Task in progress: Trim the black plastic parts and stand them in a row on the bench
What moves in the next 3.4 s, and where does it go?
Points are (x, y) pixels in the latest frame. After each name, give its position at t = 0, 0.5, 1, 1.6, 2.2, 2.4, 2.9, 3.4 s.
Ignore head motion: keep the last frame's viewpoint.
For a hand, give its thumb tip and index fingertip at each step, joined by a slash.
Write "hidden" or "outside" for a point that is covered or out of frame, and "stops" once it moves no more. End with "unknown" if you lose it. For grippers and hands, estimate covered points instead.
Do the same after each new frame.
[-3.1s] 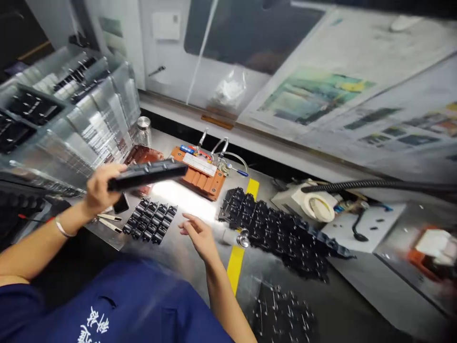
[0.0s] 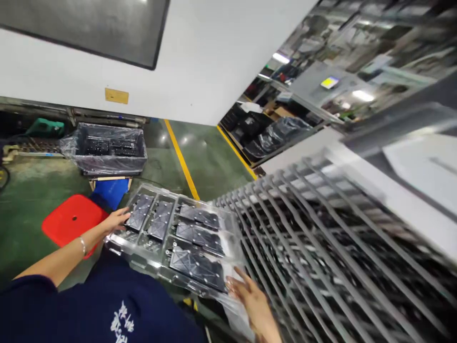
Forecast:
black plastic part: (199, 217) (133, 144) (104, 141) (104, 130) (109, 132) (109, 132) (109, 132) hidden
clear tray of black parts: (175, 238) (118, 147) (120, 152) (121, 136) (120, 137) (120, 141) (118, 135) hidden
right hand: (233, 281)/(231, 269) (140, 165)/(141, 166) (139, 150)/(140, 151) unknown

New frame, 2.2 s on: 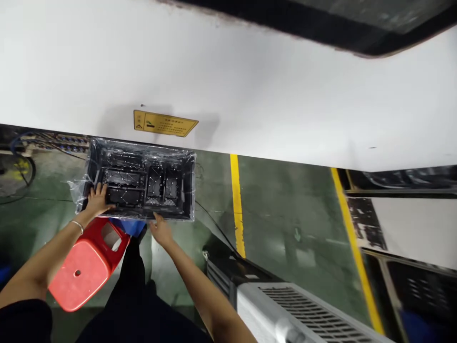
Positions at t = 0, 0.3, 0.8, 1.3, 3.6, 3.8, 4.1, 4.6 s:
clear tray of black parts: (141, 182) (143, 182) (137, 192) hidden hidden hidden hidden hidden
left hand: (113, 206)/(105, 185) (129, 197)/(123, 184) (161, 230)/(159, 216) outside unknown
right hand: (150, 225)/(150, 214) (153, 239)/(153, 219) (160, 289)/(163, 279) unknown

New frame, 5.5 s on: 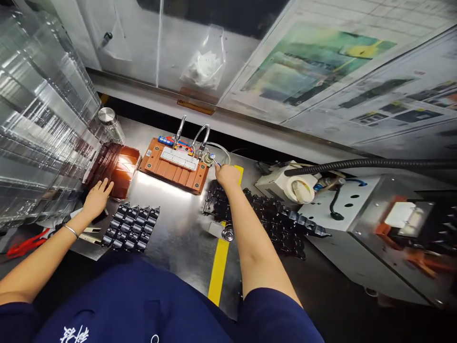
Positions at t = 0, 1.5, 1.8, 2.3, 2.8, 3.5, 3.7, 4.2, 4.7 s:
amber film strip: hidden (108, 185) (127, 194) (191, 209) (185, 173) (181, 160) stops
left hand: (108, 194)/(113, 185) (113, 205)/(117, 206) (109, 191)/(111, 193) (96, 173)/(98, 166) (167, 168)/(168, 176) (166, 156)/(161, 156) stops
right hand: (217, 166)/(223, 172) (111, 204)/(110, 208) (137, 196)/(139, 197) (194, 214)/(195, 213) (207, 179)/(206, 179) (195, 170)/(197, 173) stops

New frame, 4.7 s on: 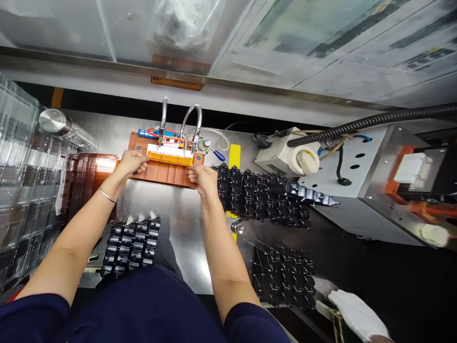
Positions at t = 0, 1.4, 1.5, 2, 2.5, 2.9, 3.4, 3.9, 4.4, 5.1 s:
black plastic part: hidden (153, 237) (153, 237) (153, 237) (153, 237) (153, 237) (150, 241) (165, 181) (170, 161) (169, 159)
left hand: (149, 158)/(146, 160) (151, 158)/(145, 158) (150, 157)/(145, 158) (150, 158)/(145, 158) (151, 158)/(144, 159) (151, 157)/(144, 158) (144, 159)/(141, 161) (157, 192)/(158, 183) (157, 170)/(164, 165) (152, 160)/(142, 151)
right hand: (190, 166)/(192, 168) (189, 164)/(191, 169) (189, 165)/(191, 169) (190, 167)/(191, 170) (190, 166)/(192, 170) (188, 166)/(191, 171) (146, 236)/(158, 219) (170, 192)/(165, 181) (211, 157)/(213, 153) (191, 167)/(194, 158)

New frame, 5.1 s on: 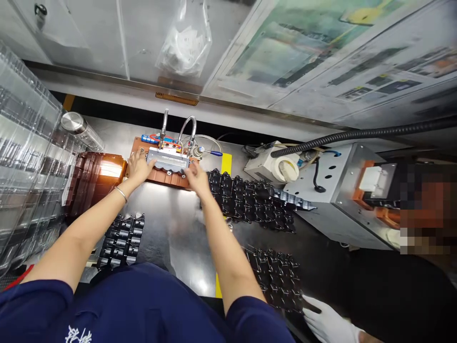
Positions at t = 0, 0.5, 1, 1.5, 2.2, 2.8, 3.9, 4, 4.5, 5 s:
black plastic part: (169, 162) (157, 215) outside outside outside outside hidden hidden hidden hidden
amber film strip: hidden hidden hidden hidden (84, 200) (134, 200) (189, 211) (192, 210) (171, 175) (169, 162)
left hand: (153, 161)/(145, 153) (125, 236)/(127, 233) unknown
right hand: (187, 169)/(191, 162) (159, 237)/(155, 229) (123, 220)/(123, 211) (91, 218)/(91, 212) (89, 222)/(87, 224) (144, 201)/(149, 203) (202, 228)/(194, 227) (203, 226)/(195, 225) (193, 180)/(192, 181) (187, 169)/(188, 173)

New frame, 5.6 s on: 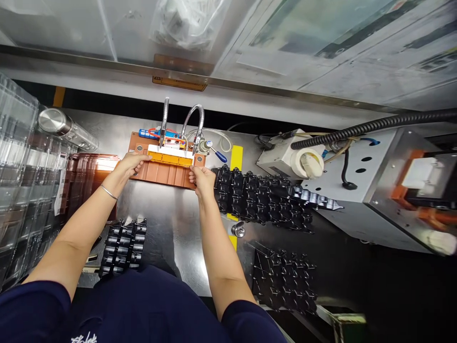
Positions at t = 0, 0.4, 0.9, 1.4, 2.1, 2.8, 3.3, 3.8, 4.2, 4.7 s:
black plastic part: (139, 242) (139, 242) (139, 242) (153, 206) (170, 160) (171, 160) (168, 159) (159, 225) (8, 296) hidden
blue-handled valve lever: (221, 157) (221, 157) (221, 157) (221, 157) (220, 158) (224, 148) (222, 144) stops
left hand: (153, 158)/(143, 157) (156, 157)/(144, 157) (145, 158)/(144, 159) (129, 177)/(133, 176) (154, 170)/(162, 164) (153, 164)/(156, 157) (153, 165)/(144, 158) (120, 249)/(126, 248) unknown
right hand: (191, 166)/(193, 170) (190, 165)/(194, 170) (187, 176)/(189, 178) unknown

